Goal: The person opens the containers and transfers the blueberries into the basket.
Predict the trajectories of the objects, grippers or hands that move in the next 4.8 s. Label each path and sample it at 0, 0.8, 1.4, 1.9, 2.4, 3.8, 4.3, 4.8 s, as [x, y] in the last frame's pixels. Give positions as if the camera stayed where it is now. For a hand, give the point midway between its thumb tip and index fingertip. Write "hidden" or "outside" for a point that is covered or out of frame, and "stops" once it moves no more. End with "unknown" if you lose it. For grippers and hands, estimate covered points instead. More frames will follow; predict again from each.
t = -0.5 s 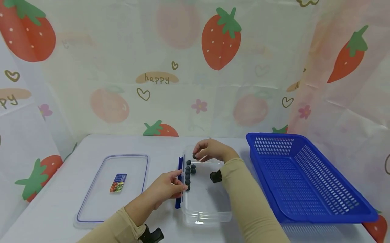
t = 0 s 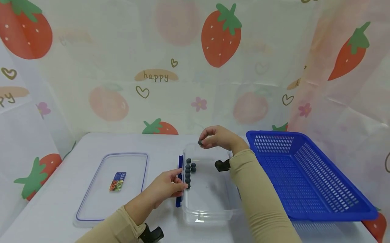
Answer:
blueberry: [200, 142] [240, 130] [263, 139] [266, 149] [267, 153] [288, 168] stops
right hand: [199, 140] [235, 130] [256, 137] [259, 147] [260, 149] [218, 135] [198, 143] [195, 152]

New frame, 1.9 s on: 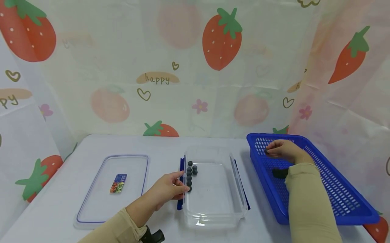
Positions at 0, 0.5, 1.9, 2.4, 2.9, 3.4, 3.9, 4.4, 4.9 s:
blueberry: [266, 151] [268, 156] [289, 170] stops
right hand: [260, 149] [260, 152] [219, 137] [198, 145] [196, 154] [195, 160] [196, 163] [194, 163] [193, 166]

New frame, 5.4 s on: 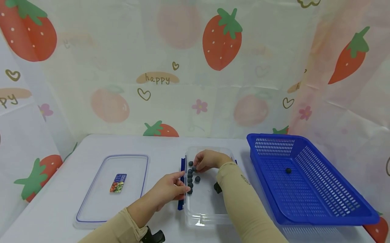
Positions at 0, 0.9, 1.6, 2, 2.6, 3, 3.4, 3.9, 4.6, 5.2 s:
blueberry: [194, 169] [194, 166] [197, 148] [210, 135] [255, 130] [269, 140] [271, 151] [273, 159] hidden hidden
right hand: [193, 165] [193, 164] [196, 148] [208, 135] [249, 130] [263, 139] [265, 150] [265, 157] [265, 148] [248, 134]

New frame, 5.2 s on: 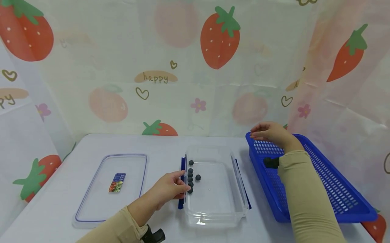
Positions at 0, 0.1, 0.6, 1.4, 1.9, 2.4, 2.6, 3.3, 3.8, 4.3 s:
blueberry: [198, 178] [198, 178] [198, 178] [198, 178] [198, 178] [198, 178] [198, 179] [197, 179] [196, 174] [195, 162]
right hand: [246, 132] [241, 132] [208, 140] [195, 158] [196, 167] [196, 171] [196, 173] [196, 174] [196, 171] [194, 160]

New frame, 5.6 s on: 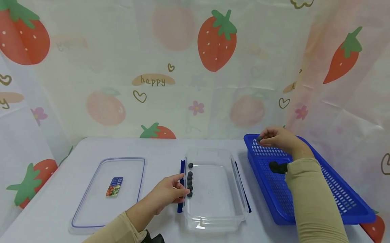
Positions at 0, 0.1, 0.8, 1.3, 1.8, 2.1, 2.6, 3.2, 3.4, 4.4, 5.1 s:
blueberry: [260, 139] [262, 141] [267, 149] [269, 151] hidden hidden hidden hidden hidden hidden hidden
right hand: [253, 140] [255, 141] [260, 149] [263, 149] [262, 143] [255, 138] [227, 139] [197, 147] [192, 151] [191, 162] [190, 166]

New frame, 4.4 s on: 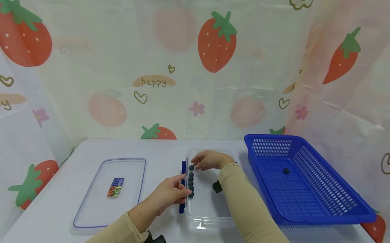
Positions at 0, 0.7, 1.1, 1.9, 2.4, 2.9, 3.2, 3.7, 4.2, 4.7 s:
blueberry: [191, 167] [192, 170] [191, 168] [191, 168] [193, 158] [206, 141] [224, 133] [257, 134] [268, 146] [269, 154]
right hand: [192, 163] [191, 166] [190, 166] [190, 165] [192, 156] [204, 140] [221, 134] [251, 135] [261, 144] [262, 152]

